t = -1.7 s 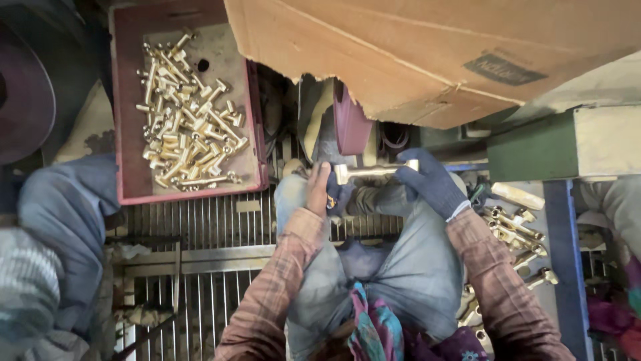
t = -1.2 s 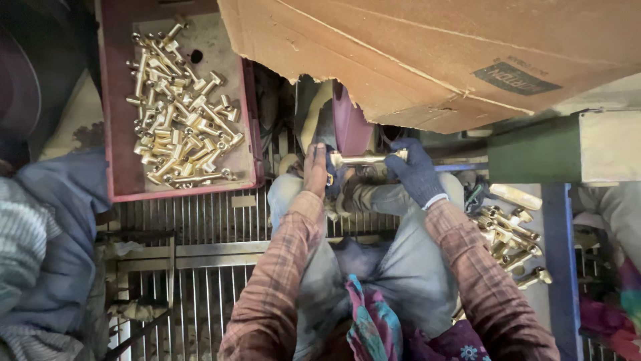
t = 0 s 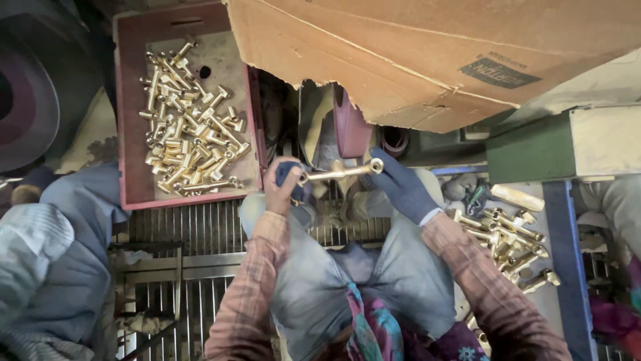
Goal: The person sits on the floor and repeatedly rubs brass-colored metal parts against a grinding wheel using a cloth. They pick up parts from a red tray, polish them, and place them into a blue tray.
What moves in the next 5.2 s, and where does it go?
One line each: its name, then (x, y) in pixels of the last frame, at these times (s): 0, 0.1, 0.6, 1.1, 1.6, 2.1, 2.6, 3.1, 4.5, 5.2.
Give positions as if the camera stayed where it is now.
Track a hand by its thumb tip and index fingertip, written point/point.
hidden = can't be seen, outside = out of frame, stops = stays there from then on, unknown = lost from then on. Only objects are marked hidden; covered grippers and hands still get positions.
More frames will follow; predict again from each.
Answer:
brass T-shaped pipe fitting: (340, 173) (336, 166) (331, 162) (332, 159) (330, 159) (336, 169) (333, 159) (335, 166) (377, 181) (367, 160)
dark blue cloth pad: (290, 180) (287, 174) (290, 170) (294, 171) (293, 176) (289, 179) (295, 173) (298, 193) (328, 187) (333, 179)
left hand: (298, 168)/(297, 164) (293, 162)/(293, 159) (290, 152)/(295, 156) (295, 155)/(296, 154) (294, 153)/(296, 162) (296, 169)/(296, 161) (296, 152)/(303, 149) (294, 166)/(301, 170) (322, 168)/(333, 169) (325, 153)/(331, 156)
right hand: (376, 175)/(375, 153) (372, 169)/(374, 146) (364, 162)/(360, 149) (367, 151)/(360, 149) (366, 147)/(360, 159) (378, 172)/(373, 153) (370, 152)/(362, 149) (372, 146)/(366, 162) (402, 188)/(403, 165) (388, 152)/(388, 150)

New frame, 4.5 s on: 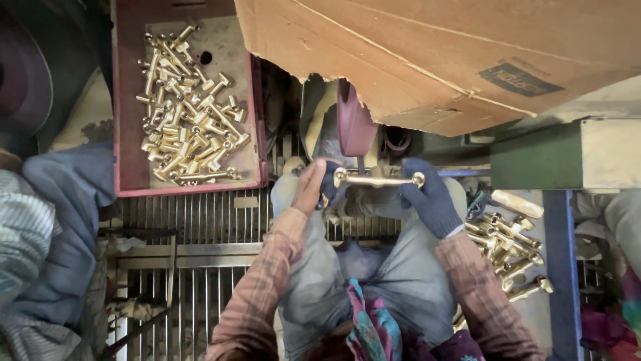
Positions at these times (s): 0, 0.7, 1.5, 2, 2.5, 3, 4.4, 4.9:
brass T-shaped pipe fitting: (379, 180) (369, 159) (375, 172) (372, 160) (369, 155) (350, 187) (333, 171) (334, 153)
dark blue cloth pad: (330, 185) (334, 176) (337, 194) (334, 175) (335, 171) (301, 194) (289, 178) (295, 167)
left hand: (324, 165)/(335, 167) (326, 150)/(332, 153) (330, 169)/(335, 174) (325, 147)/(329, 153) (326, 142)/(335, 152) (311, 187)/(310, 180) (297, 163)/(296, 160) (298, 143)/(302, 142)
right hand: (404, 188)/(406, 166) (391, 152)/(390, 150) (402, 166)/(402, 166) (395, 160)/(399, 147) (387, 136)/(390, 150) (390, 189)/(385, 169) (374, 170)/(367, 161) (369, 149)/(362, 151)

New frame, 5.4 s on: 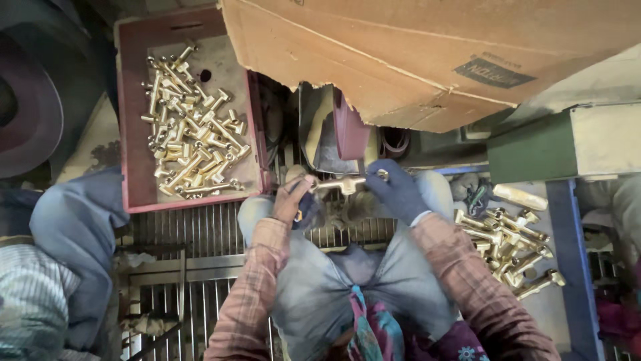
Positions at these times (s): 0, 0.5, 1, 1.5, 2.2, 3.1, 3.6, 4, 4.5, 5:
brass T-shaped pipe fitting: (347, 183) (370, 167) (370, 162) (379, 171) (363, 159) (334, 167) (331, 160) (327, 165) (330, 161) (328, 166)
dark blue cloth pad: (304, 204) (334, 181) (341, 182) (341, 194) (335, 176) (291, 176) (293, 175) (291, 187) (290, 171) (290, 186)
left hand: (306, 179)/(314, 181) (322, 154)/(327, 162) (327, 157)/(330, 160) (329, 168)/(332, 167) (321, 153)/(329, 156) (301, 167)/(291, 161) (298, 152)/(297, 160) (291, 157)/(295, 164) (296, 155)/(294, 152) (294, 162)/(293, 163)
right hand: (371, 177)/(372, 170) (394, 166)/(396, 155) (390, 152)/(393, 162) (403, 169)/(404, 168) (385, 149)/(387, 159) (369, 165)/(362, 157) (368, 151)/(362, 157) (367, 157)/(358, 165) (369, 160)/(360, 150) (366, 157)/(364, 172)

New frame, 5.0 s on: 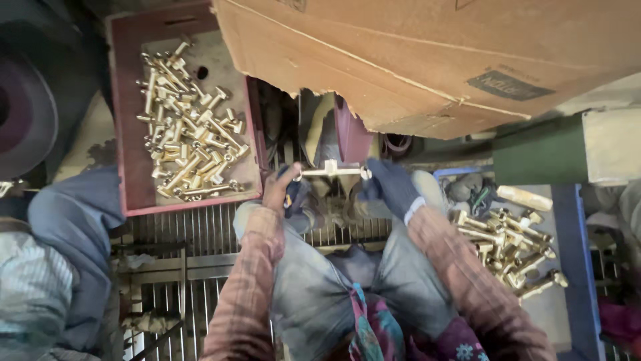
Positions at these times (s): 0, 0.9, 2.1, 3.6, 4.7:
brass T-shaped pipe fitting: (332, 170) (520, 331) (541, 345) hidden hidden
brass T-shaped pipe fitting: hidden (521, 302) (615, 321) (377, 176) (376, 171)
dark blue cloth pad: (293, 192) (300, 231) (314, 232) (338, 187) (347, 189)
left hand: (298, 168)/(296, 168) (317, 232)/(297, 220) (324, 225)/(314, 212) (333, 165)/(336, 172) (339, 169)/(341, 171)
right hand: (371, 162)/(369, 178) (487, 325)/(490, 307) (591, 305)/(628, 307) (399, 173)/(403, 161) (399, 180)/(387, 170)

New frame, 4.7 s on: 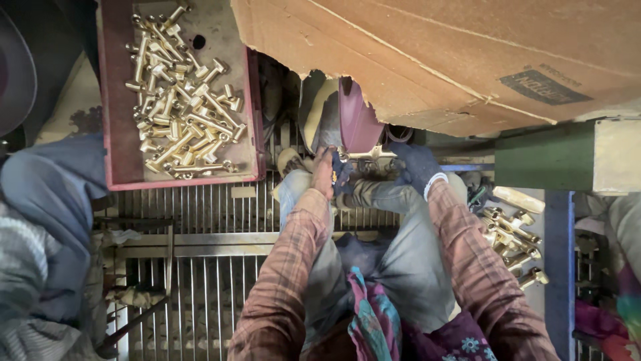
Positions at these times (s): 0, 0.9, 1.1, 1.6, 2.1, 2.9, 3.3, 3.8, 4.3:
brass T-shaped pipe fitting: (371, 153) (376, 154) (374, 148) (367, 149) (346, 175) (332, 150) stops
dark blue cloth pad: (339, 169) (335, 165) (338, 164) (332, 162) (295, 180) (289, 156) (291, 158) (293, 162) (291, 165)
left hand: (332, 148)/(334, 151) (328, 136)/(333, 142) (327, 136)/(328, 136) (328, 136)/(336, 151) (303, 167)/(300, 160) (290, 137)/(295, 139) (292, 136)/(297, 139) (295, 146)/(294, 145) (293, 143)/(294, 150)
right hand: (394, 163)/(382, 153) (398, 153)/(403, 141) (395, 146)/(395, 149) (388, 138)/(389, 150) (384, 180)/(384, 156) (369, 152)/(367, 139) (369, 150)/(364, 139) (374, 144)/(366, 145) (373, 143)/(365, 153)

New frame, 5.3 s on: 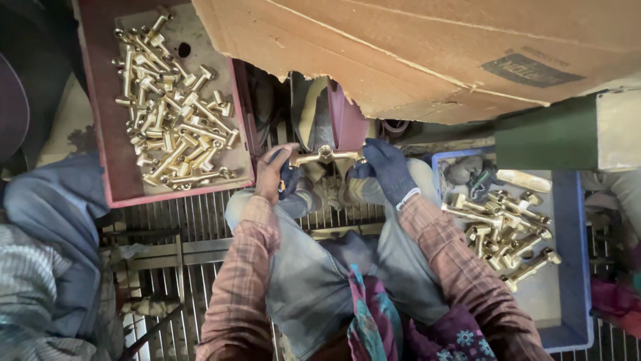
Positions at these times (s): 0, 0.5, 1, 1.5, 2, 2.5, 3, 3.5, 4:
brass T-shaped pipe fitting: (325, 155) (331, 164) (362, 175) (363, 157) (363, 155) (359, 155) (367, 155) (370, 159) (360, 149)
dark blue cloth pad: (286, 172) (289, 188) (317, 186) (331, 174) (332, 176) (334, 174) (337, 182) (330, 175) (332, 168)
left hand: (288, 148)/(296, 146) (293, 162)/(297, 163) (311, 162)/(317, 162) (315, 145)/(319, 143) (316, 147)/(326, 151) (320, 148)/(325, 151) (324, 155)/(333, 155) (317, 146)/(325, 152) (319, 142)/(324, 146)
right hand: (368, 150)/(360, 146) (368, 144)/(363, 161) (390, 171)/(389, 168) (386, 153)/(390, 143) (384, 145)/(384, 147) (384, 159)/(377, 151) (386, 139)/(387, 149) (393, 156)/(395, 142) (386, 140)/(389, 153)

